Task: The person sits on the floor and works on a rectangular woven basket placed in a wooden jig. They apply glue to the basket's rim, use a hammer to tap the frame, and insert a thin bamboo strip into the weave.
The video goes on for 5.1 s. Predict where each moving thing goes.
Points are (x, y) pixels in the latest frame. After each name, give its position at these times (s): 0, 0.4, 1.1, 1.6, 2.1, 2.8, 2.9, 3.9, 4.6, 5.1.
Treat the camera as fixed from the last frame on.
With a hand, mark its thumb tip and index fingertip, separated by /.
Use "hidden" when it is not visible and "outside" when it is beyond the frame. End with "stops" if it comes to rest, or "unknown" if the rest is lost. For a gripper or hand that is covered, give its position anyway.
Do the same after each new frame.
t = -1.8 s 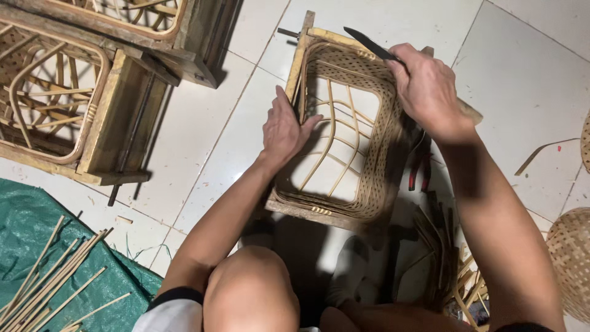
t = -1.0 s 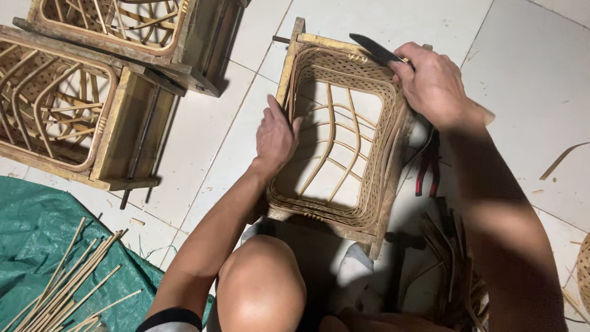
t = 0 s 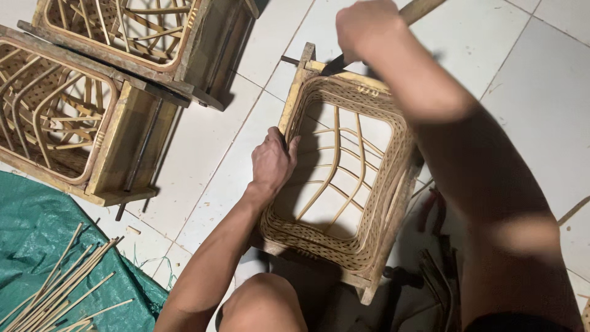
long-handled knife: (380, 32) (386, 35) (394, 47) (473, 59) (506, 131) (512, 113) (513, 116) (446, 246) (425, 233) (434, 236)
left hand: (297, 138)/(280, 140) (300, 141)/(278, 137) (307, 147)/(278, 132) (306, 152)/(275, 128) (390, 124)/(387, 72) (390, 123)/(368, 96) (391, 123)/(368, 96) (394, 199)/(387, 184) (402, 213)/(379, 170) (398, 221)/(381, 173)
right hand: (354, 48)/(357, 42) (363, 55)/(365, 54) (350, 70)/(360, 68) (458, 53)/(466, 40) (453, 126)/(470, 134) (465, 113)/(463, 117) (463, 114)/(461, 116) (426, 206)/(424, 216) (410, 208)/(406, 201) (416, 206)/(413, 211)

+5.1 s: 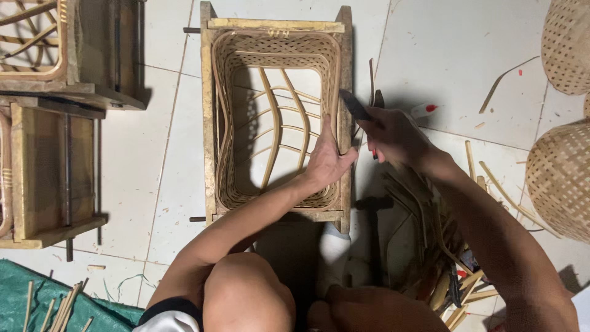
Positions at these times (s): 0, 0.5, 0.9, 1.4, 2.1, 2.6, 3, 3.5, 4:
long-handled knife: (385, 144) (406, 131) (422, 144) (429, 183) (383, 132) outside outside outside outside
rectangular woven basket in wooden jig: (277, 120) (277, 120) (277, 120) (277, 120) (277, 120) (271, 124) (268, 126) stops
left hand: (355, 151)/(323, 115) (353, 150)/(327, 114) (358, 145)/(325, 110) (238, 110)/(166, 87) (229, 108)/(175, 91) (223, 108)/(180, 94) (226, 108)/(181, 99) (221, 105)/(176, 94) (220, 107)/(180, 95)
right hand: (359, 123)/(359, 131) (388, 94)/(377, 98) (417, 119)/(418, 97) (432, 160)/(429, 152) (373, 117)/(367, 106) (217, 4)/(216, 9) (207, 9)/outside (200, 12)/(206, 5) (209, 19)/(210, 6)

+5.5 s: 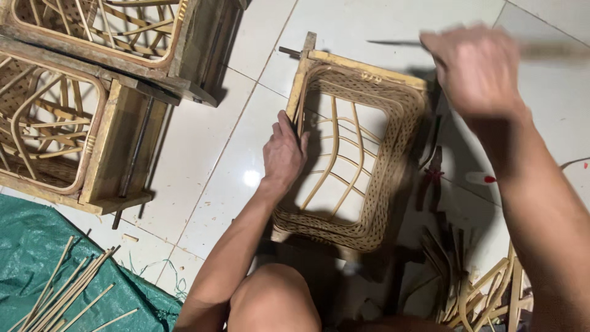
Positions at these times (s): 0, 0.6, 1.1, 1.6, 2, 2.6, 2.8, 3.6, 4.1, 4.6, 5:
long-handled knife: (475, 47) (451, 203) (470, 232) (473, 257) (455, 267) (456, 275) (453, 276) (446, 256) stops
rectangular woven basket in wooden jig: (346, 155) (357, 160) (357, 163) (352, 159) stops
left hand: (306, 135)/(279, 111) (317, 122)/(275, 93) (310, 124)/(285, 114) (303, 120)/(282, 115) (312, 117)/(287, 98) (296, 112)/(292, 72) (297, 112)/(292, 75) (328, 123)/(295, 79) (391, 109)/(392, 58) (391, 118)/(371, 82) (406, 113)/(388, 80)
right hand: (446, 55)/(432, 46) (441, 193)/(440, 190) (464, 222)/(464, 214) (472, 246)/(469, 240) (455, 253)/(458, 243) (449, 263)/(451, 250) (446, 263)/(451, 253) (454, 240)/(474, 233) (384, 172)/(426, 148) (393, 177)/(436, 158) (396, 178)/(436, 161)

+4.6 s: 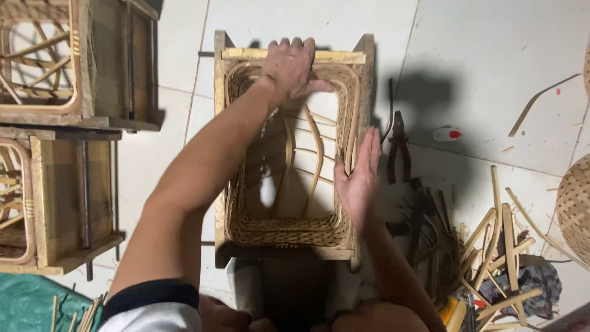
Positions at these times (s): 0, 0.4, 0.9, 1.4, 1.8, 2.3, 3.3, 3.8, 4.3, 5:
rectangular woven basket in wooden jig: (293, 153) (293, 153) (293, 153) (291, 144) (295, 145) (296, 140) (291, 148) (295, 143) stops
left hand: (327, 93)/(298, 59) (345, 82)/(317, 51) (267, 119)/(211, 83) (237, 120)/(210, 113) (248, 113)/(201, 97) (236, 107)/(215, 107) (248, 116)/(216, 105) (259, 110)/(211, 79) (234, 120)/(203, 79) (239, 106)/(215, 96)
right hand: (340, 158)/(377, 127) (343, 158)/(382, 128) (332, 141)/(376, 124) (344, 145)/(370, 131) (344, 142)/(368, 132) (345, 139)/(369, 124) (328, 148)/(367, 121) (424, 218)/(430, 208) (413, 236)/(426, 222) (337, 148)/(386, 120)

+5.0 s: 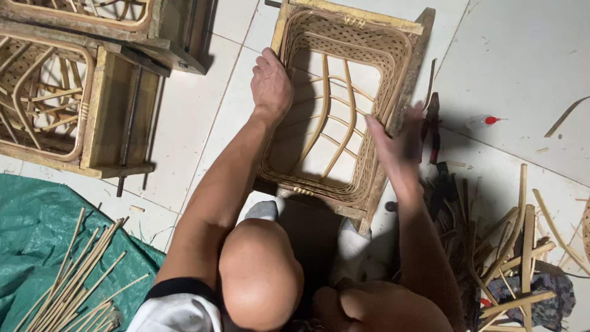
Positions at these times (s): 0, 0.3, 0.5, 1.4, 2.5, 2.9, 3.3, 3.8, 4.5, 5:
thin bamboo strip: hidden hidden hidden hidden hidden outside outside (81, 321) (96, 275) (277, 190)
left hand: (289, 72)/(269, 58) (277, 74)/(271, 59) (278, 75)/(273, 60) (280, 151)/(266, 136) (108, 271)/(98, 269) (115, 266)/(110, 264) (144, 252)/(136, 256) (140, 243)/(135, 240) (179, 218)/(163, 207) (187, 233)/(201, 219)
right hand: (374, 122)/(426, 99) (379, 119)/(409, 101) (384, 118)/(402, 101) (290, 202)/(290, 176) (339, 138)/(327, 117) (279, 172)/(260, 158) (258, 214)/(243, 198) (264, 219)/(254, 197) (250, 217)/(248, 199) (564, 28)/(539, 40)

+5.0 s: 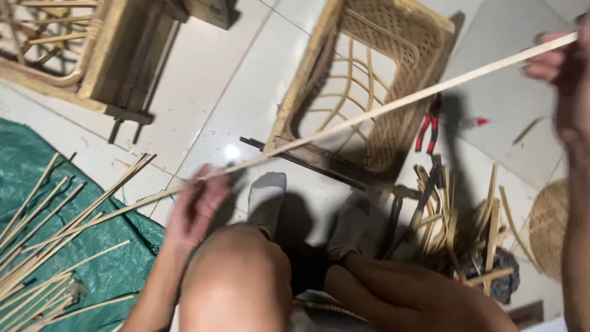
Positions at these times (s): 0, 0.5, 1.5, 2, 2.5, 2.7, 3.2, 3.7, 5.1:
thin bamboo strip: (309, 139) (308, 174) (318, 300) (326, 176) (322, 160) (327, 161) (326, 161) (320, 159) (324, 165)
left hand: (191, 183)/(205, 171) (26, 155)/(34, 159) (218, 166)/(209, 134) (323, 40)/outside (320, 53)/(333, 11) (321, 56)/(335, 15) (319, 56)/(333, 22) (300, 63)/(330, 23) (303, 152)/(273, 148)

